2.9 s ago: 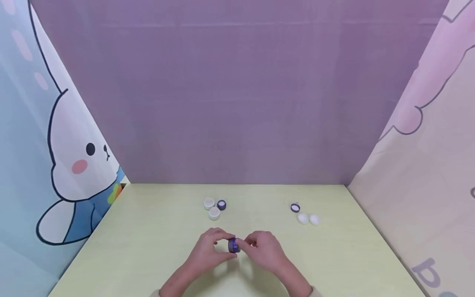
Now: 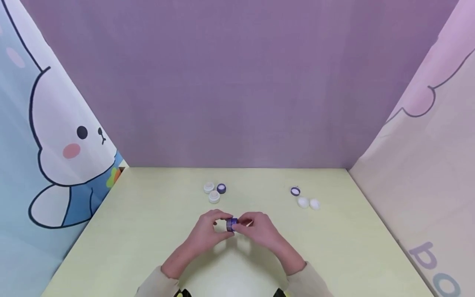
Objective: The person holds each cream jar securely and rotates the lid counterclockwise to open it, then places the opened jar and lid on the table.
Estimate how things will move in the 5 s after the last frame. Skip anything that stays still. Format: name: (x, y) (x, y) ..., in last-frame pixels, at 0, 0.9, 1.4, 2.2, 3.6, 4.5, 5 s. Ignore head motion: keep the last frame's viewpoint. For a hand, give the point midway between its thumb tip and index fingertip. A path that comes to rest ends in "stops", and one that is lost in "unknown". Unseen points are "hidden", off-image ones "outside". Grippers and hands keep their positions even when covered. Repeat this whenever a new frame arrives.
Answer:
purple cream jar: (229, 225) (231, 225) (230, 224) (229, 227) (216, 229) stops
purple jar lid: (235, 224) (237, 225) (236, 223) (237, 225) (270, 221) (297, 214) (308, 213)
left hand: (232, 226) (234, 226) (232, 226) (232, 229) (216, 232) stops
right hand: (233, 226) (237, 225) (232, 226) (233, 228) (269, 222) (295, 215) (306, 214)

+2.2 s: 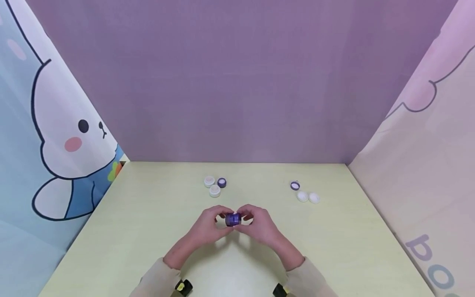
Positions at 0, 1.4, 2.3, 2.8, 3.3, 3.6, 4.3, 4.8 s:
purple cream jar: (229, 220) (217, 222) (215, 223) (217, 224) (217, 224) (217, 224) (217, 224) (214, 221)
purple jar lid: (237, 219) (271, 215) (297, 208) (307, 207) stops
left hand: (232, 222) (217, 225) (216, 227) (218, 226) (218, 227) (219, 227) (219, 226) (215, 222)
right hand: (234, 221) (269, 216) (295, 209) (305, 208) (308, 207) (308, 206) (308, 206) (305, 208)

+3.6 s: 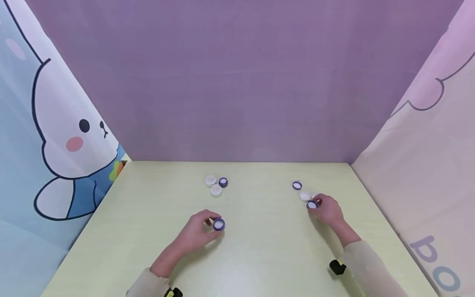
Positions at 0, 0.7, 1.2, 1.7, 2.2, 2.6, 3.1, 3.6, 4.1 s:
purple cream jar: (218, 224) (219, 224) (215, 221) (212, 214) (204, 204) (200, 196) (200, 191) stops
left hand: (220, 227) (220, 226) (216, 222) (212, 215) (205, 205) (201, 197) (200, 192) stops
right hand: (310, 206) (311, 206) (307, 208) (286, 215) (268, 223) (260, 223) (247, 223) (235, 227) (231, 233)

